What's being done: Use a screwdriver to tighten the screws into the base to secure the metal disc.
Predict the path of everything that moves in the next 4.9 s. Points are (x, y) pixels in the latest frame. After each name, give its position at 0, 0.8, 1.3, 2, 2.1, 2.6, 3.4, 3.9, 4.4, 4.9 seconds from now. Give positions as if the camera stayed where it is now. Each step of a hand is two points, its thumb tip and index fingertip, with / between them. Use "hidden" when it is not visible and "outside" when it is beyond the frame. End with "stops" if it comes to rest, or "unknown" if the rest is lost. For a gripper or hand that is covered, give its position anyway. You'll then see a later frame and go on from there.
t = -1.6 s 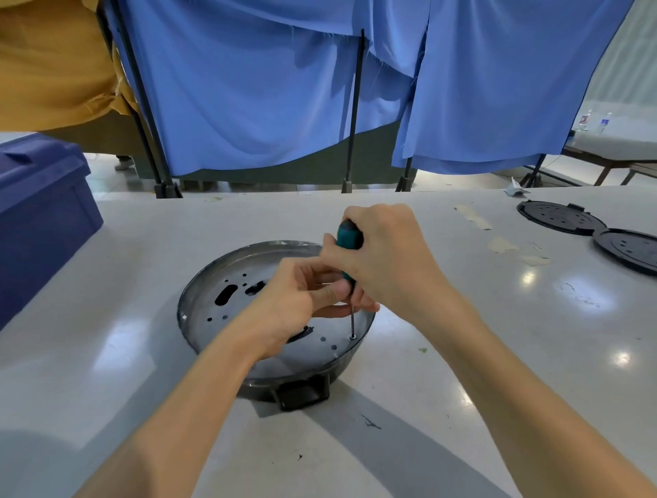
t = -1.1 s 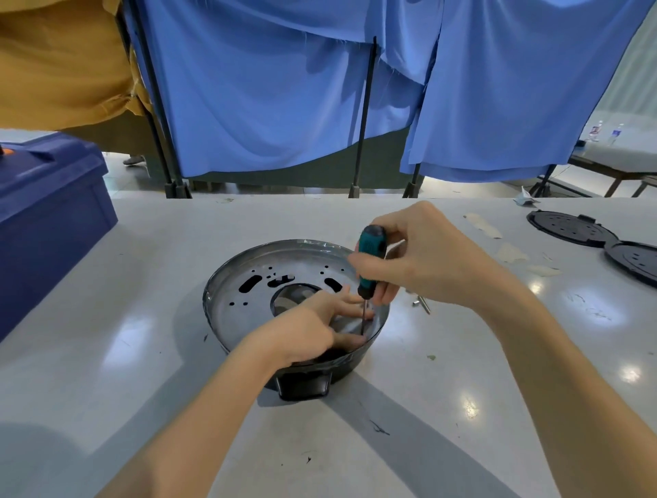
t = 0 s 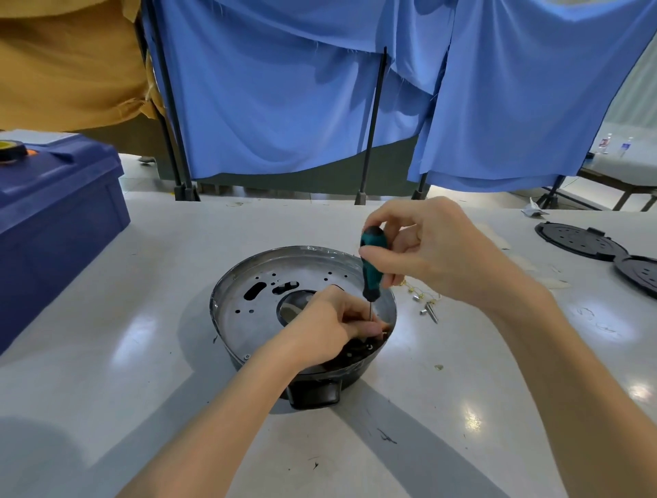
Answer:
teal-handled screwdriver: (372, 272) (395, 279) (391, 301) (397, 268) (391, 272) (375, 276) (419, 328) (443, 288) (430, 294) (434, 330)
round black base with perforated metal disc: (303, 319) (303, 319) (303, 319) (303, 319) (304, 317) (294, 341) (282, 362) stops
left hand: (380, 327)/(379, 336) (374, 338)/(383, 336) (352, 347)/(379, 342) (353, 343)/(374, 331) (345, 322)/(355, 311) (341, 316)/(319, 299) (358, 323)/(334, 327) (354, 318)/(331, 317) (352, 317)/(331, 316) (361, 313)/(340, 337)
right hand: (363, 249)/(364, 238) (370, 246)/(390, 256) (376, 235)/(414, 268) (368, 274)/(390, 290) (385, 286)/(399, 284) (366, 288)/(376, 288) (377, 309)/(393, 317) (429, 306)/(435, 308) (424, 312)/(422, 306) (392, 313)/(398, 318)

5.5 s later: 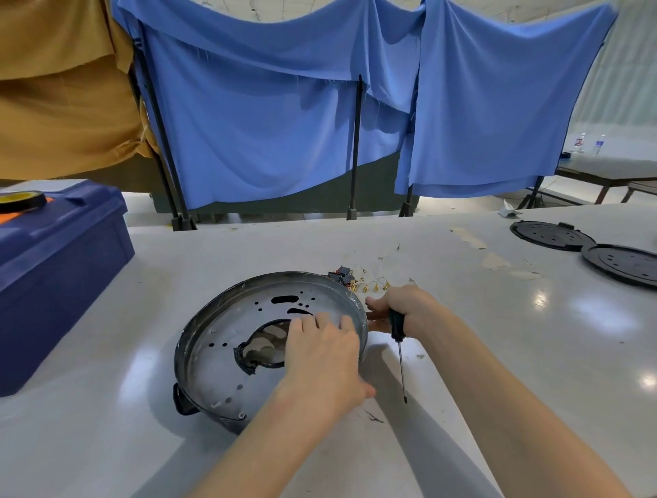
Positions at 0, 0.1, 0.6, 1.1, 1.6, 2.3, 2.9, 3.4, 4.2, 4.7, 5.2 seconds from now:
teal-handled screwdriver: (397, 329) (398, 327) (395, 322) (375, 310) (350, 289) (335, 284) (332, 284) (333, 282) (370, 305) (396, 357) (388, 360)
round black base with perforated metal disc: (269, 351) (268, 349) (262, 333) (278, 287) (271, 269) (267, 272) (269, 271) (267, 270) (282, 294) (279, 326) (274, 338)
left hand: (377, 380)/(341, 332) (366, 367)/(349, 325) (344, 326)/(335, 319) (331, 249)/(311, 240) (320, 220)/(296, 220) (313, 215)/(290, 215) (312, 216)/(292, 218) (314, 217)/(291, 218) (348, 246)/(327, 235) (357, 324)/(340, 324) (349, 349)/(328, 348)
right hand: (370, 311)/(371, 310) (369, 307)/(371, 307) (366, 300)/(364, 295) (348, 284)/(345, 278) (330, 257)/(327, 253) (324, 246)/(318, 247) (320, 243)/(314, 242) (321, 246)/(321, 250) (350, 280)/(349, 275) (361, 326)/(357, 341) (355, 337)/(357, 341)

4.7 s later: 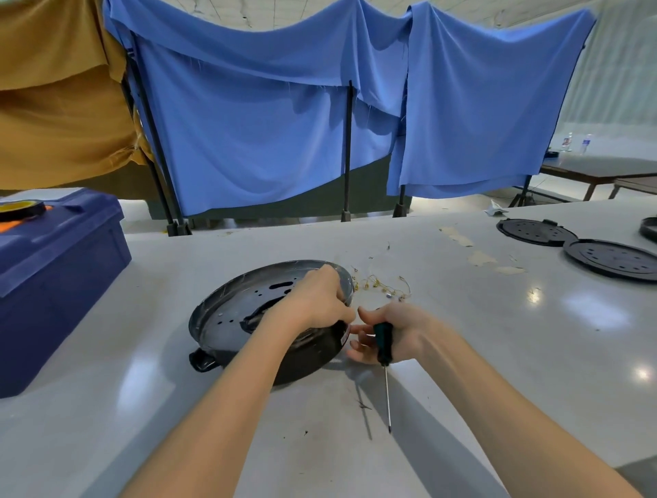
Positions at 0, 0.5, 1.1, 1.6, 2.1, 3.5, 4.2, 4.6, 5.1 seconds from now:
teal-handled screwdriver: (384, 349) (377, 353) (386, 344) (379, 311) (385, 301) (430, 288) (371, 272) (361, 286) (358, 289)
round black base with perforated metal disc: (272, 321) (268, 332) (267, 332) (267, 333) (274, 352) (272, 356) stops
long silver screw: hidden hidden hidden hidden hidden (403, 288) (344, 317) (344, 343) (346, 346)
left hand: (346, 319)/(329, 319) (340, 343)/(318, 341) (349, 342)/(324, 354) (330, 316)/(332, 290) (342, 336)/(334, 324) (341, 298)/(349, 272) (342, 309)/(337, 310) (344, 334)/(341, 334) (346, 337)/(344, 337)
right hand: (351, 321)/(347, 335) (345, 332)/(347, 335) (353, 323)/(351, 329) (342, 294)/(337, 279) (353, 309)/(349, 297) (393, 277)/(400, 285) (335, 281)/(351, 285) (344, 297)/(351, 302) (342, 299)/(349, 304)

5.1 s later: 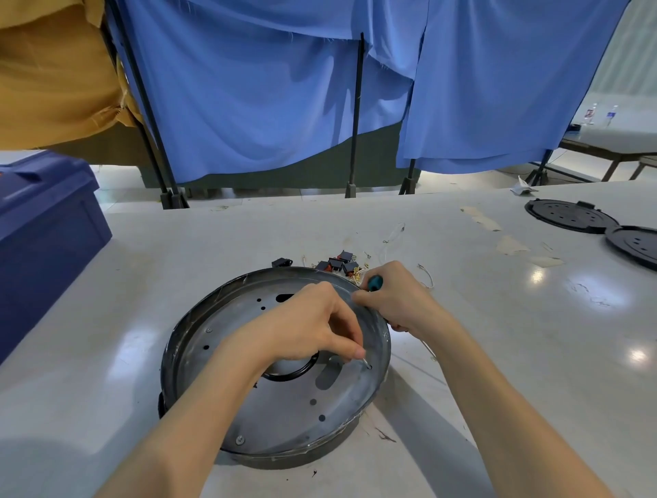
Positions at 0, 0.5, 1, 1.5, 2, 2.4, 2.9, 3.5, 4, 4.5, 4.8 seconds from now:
left hand: (365, 351)/(362, 351) (366, 353)/(366, 353) (368, 349)/(372, 353) (378, 350)/(377, 353) (370, 338)/(372, 350) (347, 338)/(358, 354) (359, 348)/(362, 361) (359, 339)/(373, 348) (374, 348)/(371, 353) (360, 356)/(371, 359) (374, 354)/(374, 359)
right hand: (357, 296)/(366, 303) (363, 298)/(368, 300) (376, 302)/(369, 300) (366, 299)/(371, 300) (358, 297)/(373, 299) stops

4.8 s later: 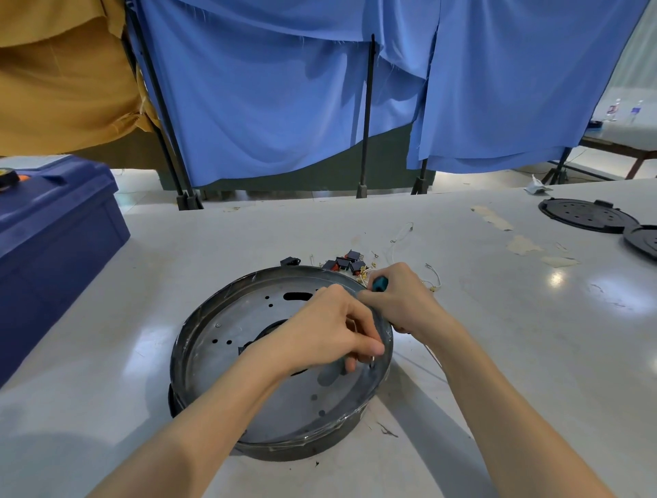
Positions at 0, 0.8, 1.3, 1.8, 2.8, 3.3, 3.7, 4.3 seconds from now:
teal-handled screwdriver: (381, 284) (381, 286) (380, 286) (381, 286) (396, 308) (388, 323) (386, 325) (375, 330)
left hand: (376, 350)/(375, 355) (376, 356)/(367, 362) (368, 352)/(359, 358) (384, 356)/(368, 356) (375, 352)/(371, 350) (357, 350)/(347, 345) (362, 374)/(338, 380) (357, 364)/(326, 380)
right hand: (362, 296)/(375, 301) (361, 297)/(374, 303) (364, 298)/(377, 303) (361, 297)/(375, 306) (356, 352)/(375, 335) (356, 342)/(372, 339) (361, 352)/(370, 350) (347, 361)/(362, 355)

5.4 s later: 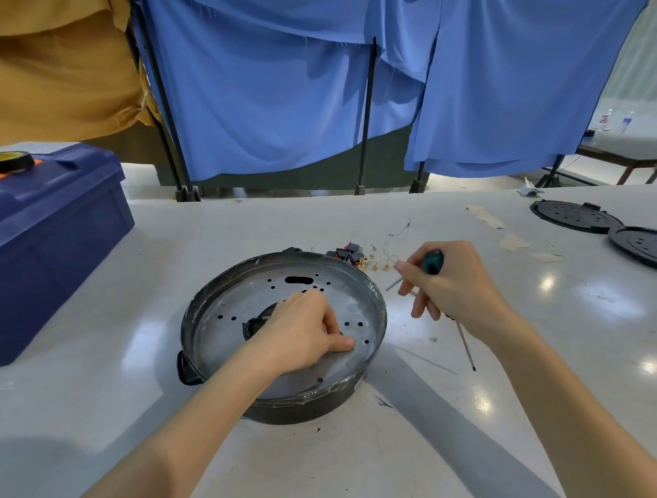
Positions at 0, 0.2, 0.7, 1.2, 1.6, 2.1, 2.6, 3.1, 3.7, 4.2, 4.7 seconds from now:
teal-handled screwdriver: (443, 293) (443, 312) (403, 320) (410, 318) (393, 281) (407, 296) (412, 311) (416, 321) (402, 281) (385, 312) (379, 326)
round black base with perforated metal disc: (283, 335) (284, 336) (276, 332) (277, 332) (274, 328) (273, 323) (279, 339) (281, 349) stops
long silver screw: (394, 284) (394, 298) (381, 303) (367, 307) (355, 311) (363, 272) hidden hidden (374, 329) (372, 359) (372, 363)
left hand: (361, 335)/(340, 344) (412, 374)/(380, 329) (371, 348)/(360, 348) (386, 361)/(373, 323) (390, 355)/(369, 326) (381, 366)/(360, 311) (365, 358)/(376, 315) (371, 361)/(384, 321) (373, 372)/(387, 328) (372, 373)/(384, 334) (371, 374)/(379, 342)
right hand: (399, 262)/(406, 277) (400, 279)/(406, 293) (366, 303)/(373, 303) (369, 289)/(377, 301) (350, 298)/(363, 297) (364, 264)/(371, 280) (366, 293)/(375, 305) (368, 301)/(391, 310) (368, 318)/(375, 312) (362, 347)/(373, 342) (357, 354)/(373, 344)

